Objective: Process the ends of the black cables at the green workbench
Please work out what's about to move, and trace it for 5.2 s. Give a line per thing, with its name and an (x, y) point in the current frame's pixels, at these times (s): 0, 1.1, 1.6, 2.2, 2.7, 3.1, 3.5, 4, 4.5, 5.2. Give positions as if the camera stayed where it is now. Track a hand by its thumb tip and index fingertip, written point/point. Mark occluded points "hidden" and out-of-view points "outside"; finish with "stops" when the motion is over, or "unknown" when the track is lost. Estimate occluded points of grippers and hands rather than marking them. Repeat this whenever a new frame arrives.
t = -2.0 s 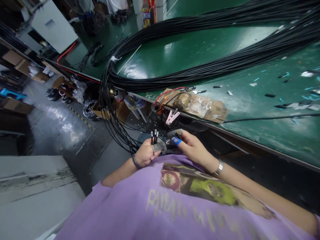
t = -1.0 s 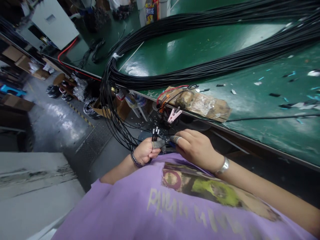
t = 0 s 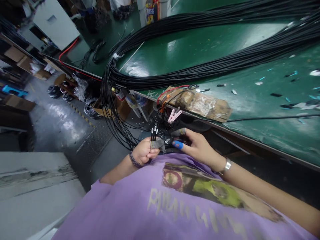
bunch of black cable ends: (154, 137) (160, 146) (162, 148) (154, 139) (155, 140) (156, 140) (153, 136) (155, 135) (157, 138) (150, 136)
left hand: (166, 144)/(157, 144) (169, 148)/(163, 152) (167, 149)/(164, 151) (167, 147)/(161, 149) (169, 145)/(163, 145) (168, 143)/(161, 147) (163, 144)/(160, 146) (163, 142)/(161, 146) (170, 144)/(163, 147) (161, 141)/(154, 143)
right hand: (173, 142)/(173, 139) (175, 138)/(178, 142) (172, 147)/(174, 142) (182, 135)/(177, 133) (167, 140)/(170, 142) (168, 140)/(172, 142) (167, 139)/(169, 142) (168, 141)/(169, 143) (172, 141)/(168, 138) (173, 141)/(172, 138)

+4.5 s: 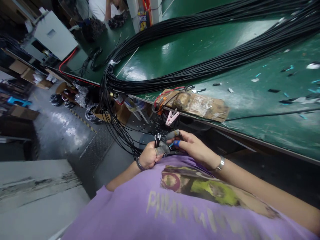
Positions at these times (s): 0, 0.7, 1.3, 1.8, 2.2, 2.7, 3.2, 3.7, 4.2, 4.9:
bunch of black cable ends: (157, 141) (150, 139) (152, 142) (152, 142) (150, 140) (151, 145) (153, 145) (153, 146) (153, 145) (153, 143)
left hand: (170, 146)/(164, 150) (161, 144)/(155, 146) (165, 145)/(159, 150) (166, 145)/(160, 150) (163, 143)/(158, 147) (166, 146)/(158, 148) (168, 149)/(160, 149) (166, 151)/(160, 155) (163, 150)/(160, 153) (163, 148)/(160, 150)
right hand: (172, 143)/(168, 140) (173, 143)/(172, 140) (171, 148)/(171, 154) (170, 149)/(171, 155) (171, 148)/(170, 153) (168, 149)/(170, 155) (167, 149)/(173, 156) (166, 156)/(175, 159) (168, 155)/(173, 157) (171, 152)/(173, 157)

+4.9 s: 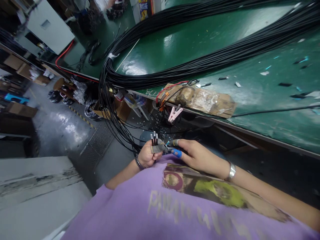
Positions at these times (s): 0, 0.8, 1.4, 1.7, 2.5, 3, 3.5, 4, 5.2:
bunch of black cable ends: (154, 140) (157, 139) (157, 139) (158, 141) (158, 143) (158, 143) (156, 146) (158, 146) (162, 153)
left hand: (164, 146)/(161, 147) (165, 147)/(160, 147) (167, 146)/(164, 147) (170, 147)/(165, 150) (170, 148)/(164, 153) (174, 147)/(164, 148) (172, 150)/(164, 150) (173, 151)/(165, 149) (178, 167)/(169, 163)
right hand: (172, 149)/(175, 154) (178, 147)/(176, 151) (174, 138)/(176, 145) (169, 147)/(174, 148) (173, 147)/(175, 145) (179, 144)/(177, 143) (178, 143)/(176, 143) (172, 146)/(176, 149) (176, 159)/(182, 163)

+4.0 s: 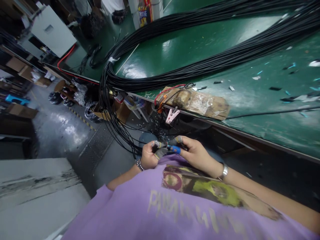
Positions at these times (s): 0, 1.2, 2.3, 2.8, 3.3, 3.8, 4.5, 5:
bunch of black cable ends: (156, 147) (161, 154) (165, 141) (165, 143) (162, 142) (166, 139) (164, 141) (163, 142)
left hand: (171, 152)/(163, 150) (175, 167)/(167, 164) (176, 148)/(169, 150) (177, 148)/(169, 151) (174, 149)/(166, 153) (177, 145)/(171, 147) (178, 146)/(169, 149) (177, 147)/(170, 151)
right hand: (170, 147)/(174, 150) (174, 159)/(179, 163) (174, 145)/(179, 147) (175, 147)/(182, 148) (178, 148)/(179, 149) (177, 141)/(182, 144) (183, 147)/(181, 148) (176, 140)/(183, 142)

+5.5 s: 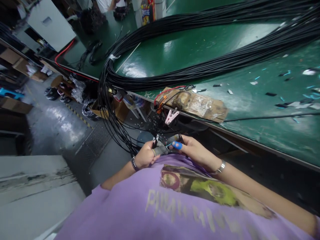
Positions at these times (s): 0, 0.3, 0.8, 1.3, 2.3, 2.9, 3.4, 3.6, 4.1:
right hand: (170, 144)/(171, 146) (174, 139)/(180, 142) (172, 137)/(174, 143) (169, 148)/(175, 148) (170, 147)/(173, 148) (174, 143)/(176, 140) (167, 151)/(170, 142) (170, 149)/(171, 140) (171, 141)/(172, 138)

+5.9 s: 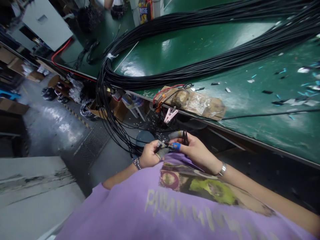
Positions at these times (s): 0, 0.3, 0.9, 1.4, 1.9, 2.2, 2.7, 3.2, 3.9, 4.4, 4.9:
left hand: (174, 152)/(164, 152) (174, 151)/(163, 155) (174, 158)/(164, 158) (174, 151)/(164, 153) (173, 148)/(164, 151) (172, 148)/(163, 151) (173, 148)/(163, 151) (171, 144)/(163, 146) (172, 148)/(165, 148) (175, 153)/(170, 150) (170, 152)/(164, 150)
right hand: (170, 144)/(172, 139) (170, 145)/(172, 139) (171, 151)/(170, 146) (170, 143)/(171, 140) (172, 147)/(171, 146) (169, 141)/(170, 136) (170, 143)/(171, 139) (176, 143)/(172, 139) (176, 148)/(169, 149) (172, 142)/(172, 145) (169, 143)/(172, 146)

